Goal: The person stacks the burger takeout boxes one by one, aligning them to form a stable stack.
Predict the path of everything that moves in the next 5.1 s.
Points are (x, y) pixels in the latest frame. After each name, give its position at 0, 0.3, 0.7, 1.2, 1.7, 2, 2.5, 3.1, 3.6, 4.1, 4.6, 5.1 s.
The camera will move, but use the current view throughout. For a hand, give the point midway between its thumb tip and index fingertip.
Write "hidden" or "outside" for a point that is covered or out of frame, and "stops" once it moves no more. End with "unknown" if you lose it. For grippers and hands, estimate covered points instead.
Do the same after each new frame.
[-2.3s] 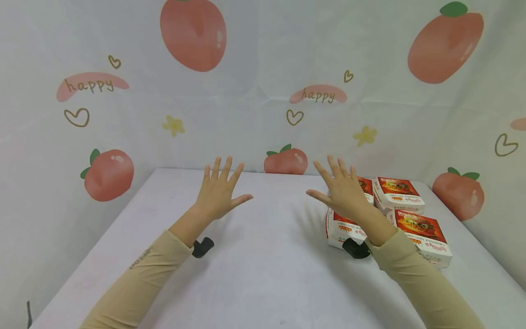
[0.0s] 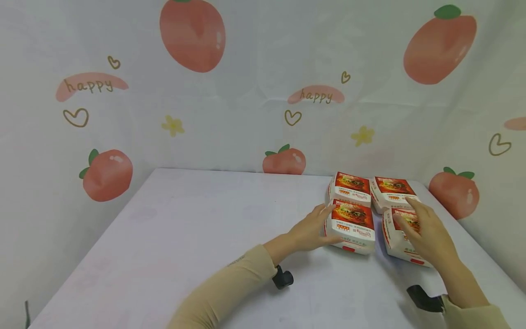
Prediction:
red and white burger box: (351, 227) (351, 227) (351, 227) (351, 227) (350, 226) (346, 226) (322, 220) (287, 217) (276, 220) stops
left hand: (338, 223) (343, 225) (346, 226) (343, 229) (341, 227) (337, 226) (312, 221) (277, 221) (264, 224) (261, 225) stops
right hand: (402, 207) (410, 211) (418, 213) (420, 217) (422, 222) (420, 225) (420, 225) (420, 226) (420, 225) (419, 227) (417, 229) (416, 231)

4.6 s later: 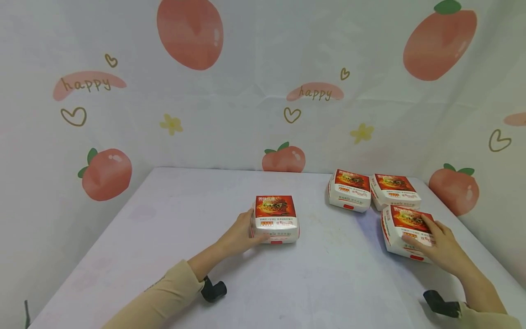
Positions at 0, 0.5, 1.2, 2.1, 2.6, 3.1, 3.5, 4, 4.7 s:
red and white burger box: (410, 233) (408, 232) (401, 220) (379, 208) (364, 201) (351, 197) (338, 196) (326, 197) (310, 198)
right hand: (417, 226) (416, 228) (408, 217) (383, 204) (368, 198) (354, 195) (340, 195) (327, 195) (310, 198)

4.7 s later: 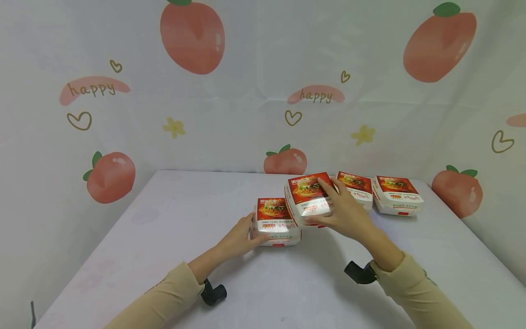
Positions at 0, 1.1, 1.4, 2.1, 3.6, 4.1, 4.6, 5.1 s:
red and white burger box: (276, 222) (275, 229) (275, 231) (276, 235) stops
red and white burger box: (311, 200) (292, 203) (288, 204) (282, 205) hidden (277, 204) stops
right hand: (311, 199) (291, 203) (288, 203) (281, 202) unknown

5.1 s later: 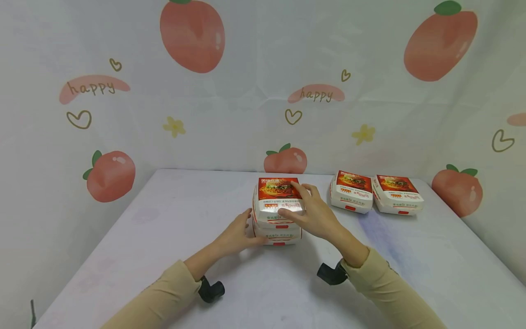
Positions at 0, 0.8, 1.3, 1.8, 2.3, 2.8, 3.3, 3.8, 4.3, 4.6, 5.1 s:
left hand: (259, 224) (259, 212) stops
right hand: (283, 198) (302, 190) (325, 188) (351, 187) (385, 186) (411, 194) (416, 195) (411, 196) (411, 197) (412, 196) (417, 195)

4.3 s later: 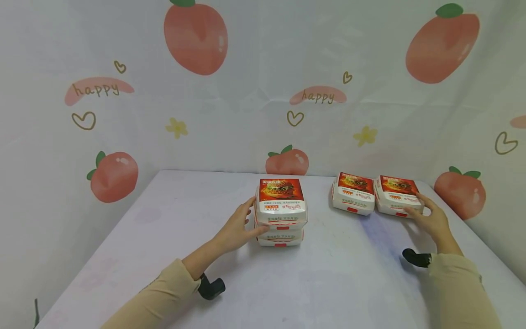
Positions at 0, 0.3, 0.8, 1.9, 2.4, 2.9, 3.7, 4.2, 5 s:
red and white burger box: (399, 196) (399, 196) (402, 192) (401, 184) (396, 178) (385, 175) (364, 172) (356, 170) (338, 167)
right hand: (413, 199) (414, 198) (419, 197) (419, 189) (412, 185) (402, 181) (384, 177) (374, 175) (356, 174)

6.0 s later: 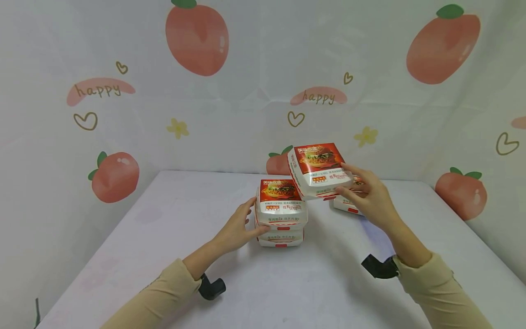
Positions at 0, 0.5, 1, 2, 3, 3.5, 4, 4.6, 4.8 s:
red and white burger box: (320, 171) (312, 173) (303, 175) (290, 179) (285, 182) stops
right hand: (339, 178) (330, 179) (322, 182) (306, 185) (300, 188) stops

